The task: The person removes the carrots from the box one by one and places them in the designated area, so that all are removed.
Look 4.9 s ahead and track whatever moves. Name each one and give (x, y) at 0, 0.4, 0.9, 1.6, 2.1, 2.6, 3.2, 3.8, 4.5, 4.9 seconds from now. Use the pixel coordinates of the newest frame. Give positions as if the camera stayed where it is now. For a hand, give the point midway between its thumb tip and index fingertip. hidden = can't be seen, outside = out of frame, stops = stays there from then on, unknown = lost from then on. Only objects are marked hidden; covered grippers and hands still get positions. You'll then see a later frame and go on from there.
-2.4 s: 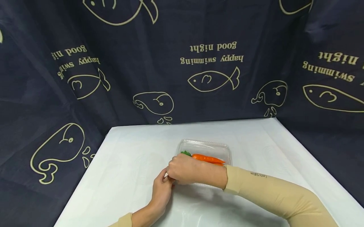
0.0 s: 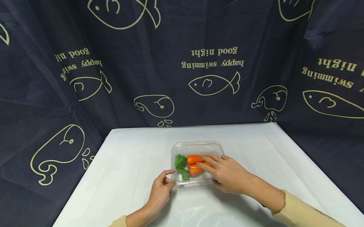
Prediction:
left hand: (176, 177) (176, 177) (176, 177) (176, 178) (176, 177) (177, 177) (178, 172) (178, 168) stops
right hand: (206, 173) (212, 172) (218, 169) (227, 168) (225, 171) (225, 173) (226, 174) (226, 172) stops

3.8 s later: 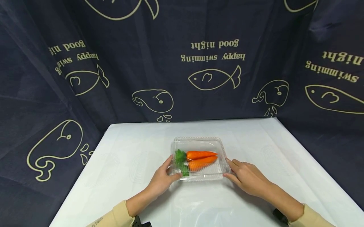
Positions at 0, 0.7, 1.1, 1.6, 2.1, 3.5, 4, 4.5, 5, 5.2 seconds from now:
right hand: (226, 168) (226, 166) (226, 166) (224, 170) (222, 169) (223, 169) (222, 162) (223, 162) (223, 159) (223, 156)

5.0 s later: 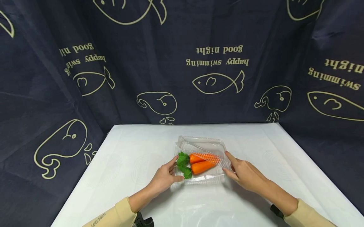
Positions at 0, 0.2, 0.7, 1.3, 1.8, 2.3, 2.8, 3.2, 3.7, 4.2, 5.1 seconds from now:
clear plastic clamshell box: (202, 160) (202, 159) (203, 160) (203, 156) (202, 152) (201, 150) (202, 150) (202, 150) (201, 151) (201, 154) (201, 154)
right hand: (226, 162) (225, 159) (228, 152) (227, 129) (225, 118) (221, 112) (221, 116) (219, 117) (218, 122) (217, 129) (219, 135)

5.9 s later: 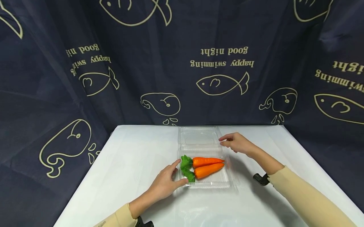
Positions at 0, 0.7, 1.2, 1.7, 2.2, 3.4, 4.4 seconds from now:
right hand: (221, 143) (212, 155) (209, 159) (208, 162) (206, 163) (206, 165) (202, 166)

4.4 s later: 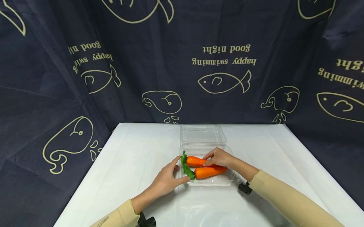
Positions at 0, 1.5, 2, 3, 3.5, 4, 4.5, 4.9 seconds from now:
orange carrot with green leaves: (198, 162) (198, 162) (199, 163) (203, 155) (208, 149) (217, 140) (230, 134) (240, 131)
right hand: (203, 164) (202, 165) (204, 165) (208, 157) (214, 151) (224, 142) (237, 137) (247, 135)

